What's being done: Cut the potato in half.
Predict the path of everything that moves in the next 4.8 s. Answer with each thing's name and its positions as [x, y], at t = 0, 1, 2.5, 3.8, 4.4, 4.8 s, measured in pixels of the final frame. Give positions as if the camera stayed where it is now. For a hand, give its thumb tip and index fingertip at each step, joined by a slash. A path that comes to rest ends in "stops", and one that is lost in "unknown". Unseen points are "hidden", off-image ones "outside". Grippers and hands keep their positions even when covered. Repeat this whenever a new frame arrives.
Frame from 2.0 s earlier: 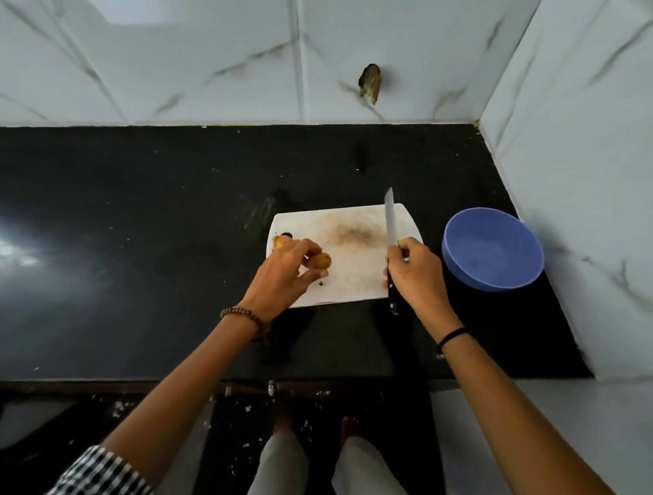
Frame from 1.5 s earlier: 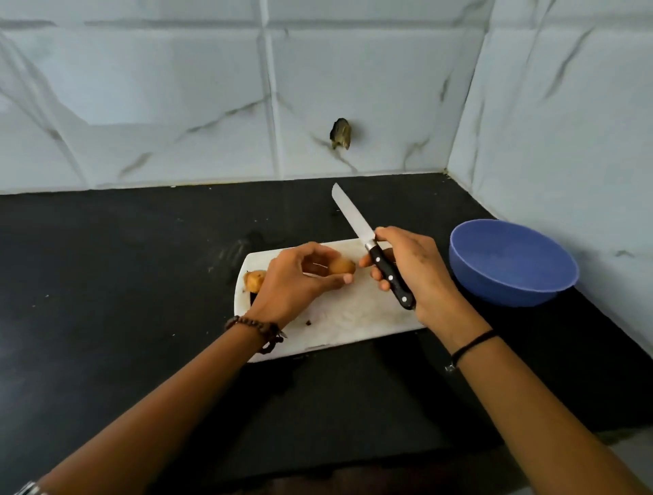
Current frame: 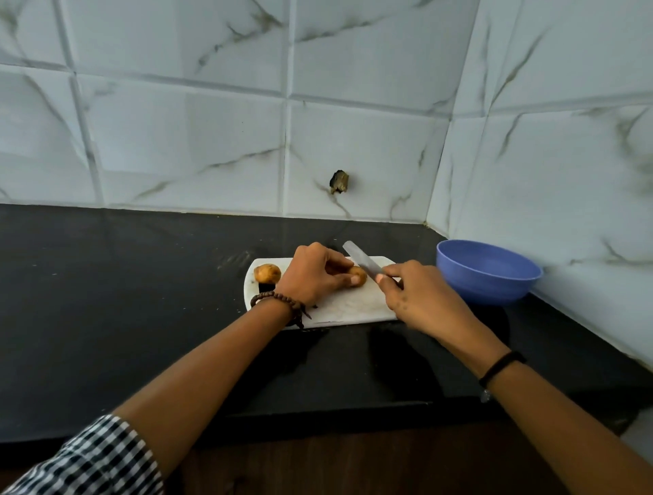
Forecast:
black-handled kitchen knife: [377, 272] [372, 290] [373, 253] [308, 237] [323, 227] [372, 267]
small brown potato: [356, 276] [354, 277] [342, 267] hidden hidden hidden
left hand: [363, 280]/[359, 269] [355, 279]/[352, 271] [337, 262]/[345, 255] [340, 269]/[332, 261] [344, 273]/[338, 258] [351, 278]/[347, 269]
right hand: [378, 273]/[378, 287] [375, 294]/[381, 304] [347, 288]/[362, 267] [311, 247]/[316, 241] [312, 229]/[323, 244] [368, 264]/[370, 275]

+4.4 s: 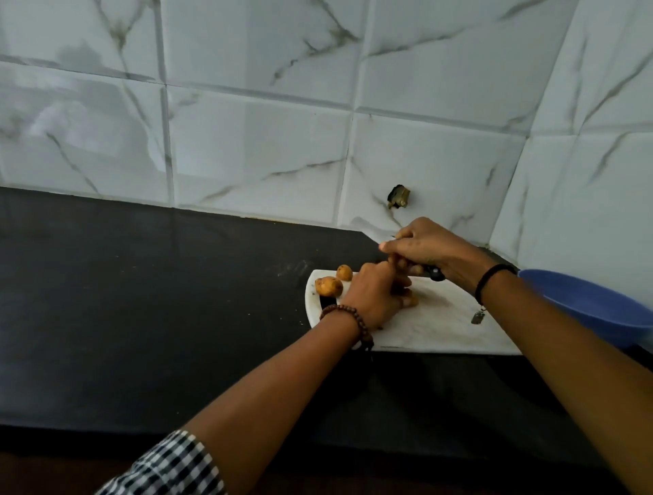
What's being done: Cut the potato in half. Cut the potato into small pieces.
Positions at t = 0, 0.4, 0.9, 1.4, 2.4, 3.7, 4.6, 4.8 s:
black-handled kitchen knife: [393, 245] [448, 293] [443, 305] [446, 321] [463, 295] [461, 302] [452, 310] [444, 308]
potato half: [410, 300] [419, 303] [424, 306] [423, 307] [426, 306] [435, 315] [428, 309] [428, 311]
left hand: [413, 296]/[405, 279] [423, 303]/[416, 292] [421, 305]/[420, 298] [417, 304]/[419, 298] [393, 278]/[388, 271] [431, 315]/[426, 306] [428, 311]/[422, 301] [429, 310]/[424, 304]
right hand: [380, 246]/[391, 263] [445, 290]/[445, 302] [445, 306]/[450, 326] [446, 327]/[456, 344] [466, 295]/[460, 294] [465, 301]/[457, 310] [453, 311]/[447, 316] [451, 314]/[449, 332]

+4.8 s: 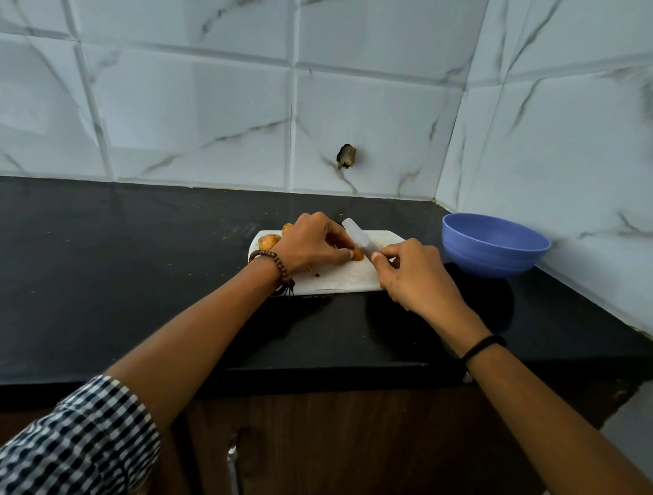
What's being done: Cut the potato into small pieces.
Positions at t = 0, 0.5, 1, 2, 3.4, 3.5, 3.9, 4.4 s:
black-handled kitchen knife: [369, 249] [368, 260] [399, 275] [387, 242] [391, 246] [391, 245] [373, 253] [358, 246]
right hand: [375, 253]/[375, 271] [370, 266]/[378, 273] [409, 273]/[423, 297] [390, 241]/[390, 248] [392, 244]/[391, 248] [392, 243]/[391, 249] [376, 253]/[372, 260] [365, 255]/[370, 258]

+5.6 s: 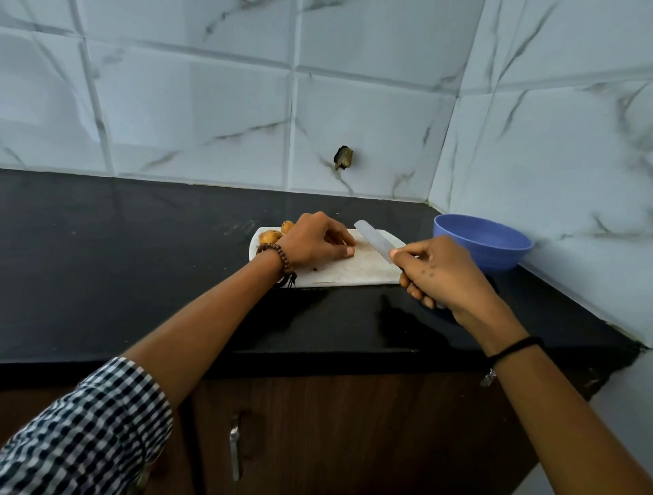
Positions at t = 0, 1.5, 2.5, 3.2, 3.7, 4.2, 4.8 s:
black-handled kitchen knife: [389, 251] [359, 246] [384, 253] [394, 258] [394, 252] [380, 243] [378, 242]
small potato wedge: hidden hidden hidden [317, 239] [321, 238] [317, 239] [350, 250]
left hand: [353, 250]/[353, 243] [346, 240]/[345, 238] [336, 239]/[344, 235] [296, 212]/[305, 212] [326, 232]/[321, 232] [308, 229]/[314, 227] [352, 255]/[352, 246]
right hand: [394, 248]/[387, 259] [359, 248]/[365, 269] [390, 255]/[389, 273] [395, 258]/[400, 268] [398, 255]/[399, 267] [380, 244]/[380, 258] [380, 243]/[376, 254]

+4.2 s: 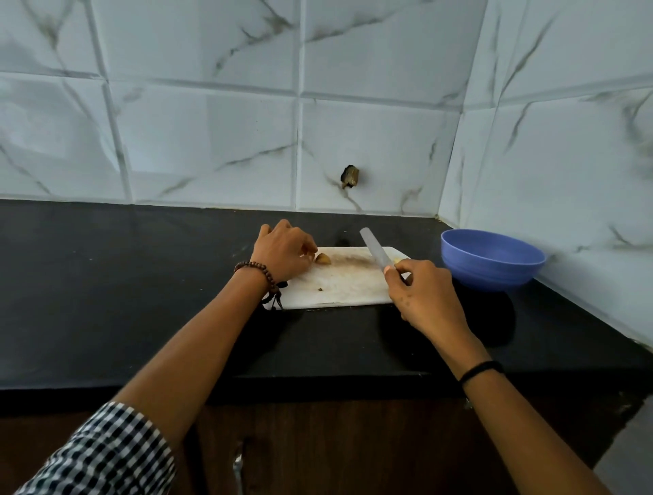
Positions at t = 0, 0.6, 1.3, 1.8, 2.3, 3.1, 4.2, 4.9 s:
black-handled kitchen knife: [385, 261] [382, 261] [372, 270] [366, 266] [371, 283] [382, 273] [383, 288] [381, 281]
small potato wedge: [322, 259] [355, 269] [355, 269] [352, 270] [353, 270] [363, 273] [362, 271] [354, 270]
left hand: [313, 249]/[318, 247] [357, 274]/[356, 266] [360, 261]/[355, 259] [358, 261]/[353, 259] [357, 260]/[353, 258] [364, 266]/[358, 260] [365, 264]/[356, 262] [335, 248]/[344, 245]
right hand: [384, 263]/[385, 276] [384, 262]/[380, 273] [379, 269]/[377, 294] [371, 266]/[376, 291] [374, 281]/[384, 300] [386, 271]/[381, 284] [387, 291]/[400, 297] [383, 280]/[389, 285]

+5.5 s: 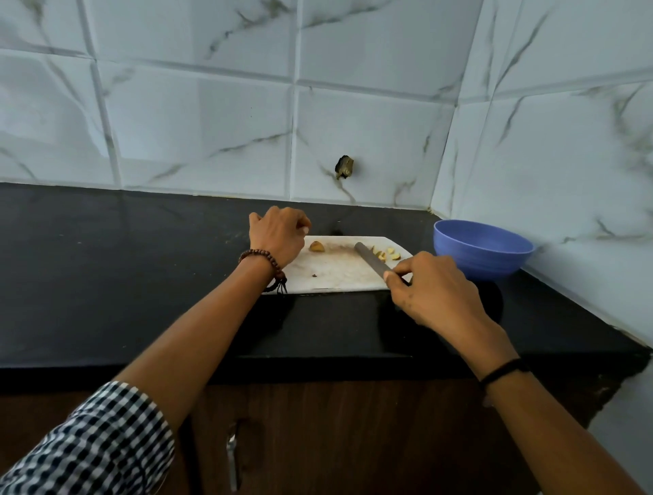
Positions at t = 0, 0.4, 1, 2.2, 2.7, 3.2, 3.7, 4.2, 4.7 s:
black-handled kitchen knife: [382, 268] [368, 262] [369, 254] [358, 255] [360, 272] [388, 269] [385, 269] [379, 259] [383, 260]
small potato wedge: [317, 246] [325, 248] [345, 255] [348, 261] [343, 259] [343, 257] [340, 261] [340, 261] [352, 257]
left hand: [301, 221]/[310, 222] [330, 238]/[325, 239] [350, 252]/[348, 245] [352, 257]/[345, 254] [347, 255]/[341, 252] [345, 256]/[355, 243] [339, 243]/[349, 239] [347, 233]/[349, 226] [353, 255]/[352, 250]
right hand: [386, 270]/[391, 272] [369, 261]/[375, 264] [369, 255]/[373, 254] [359, 257]/[369, 268] [364, 274]/[371, 277] [393, 266]/[393, 284] [386, 260]/[377, 278] [381, 252]/[367, 270] [389, 252]/[379, 271]

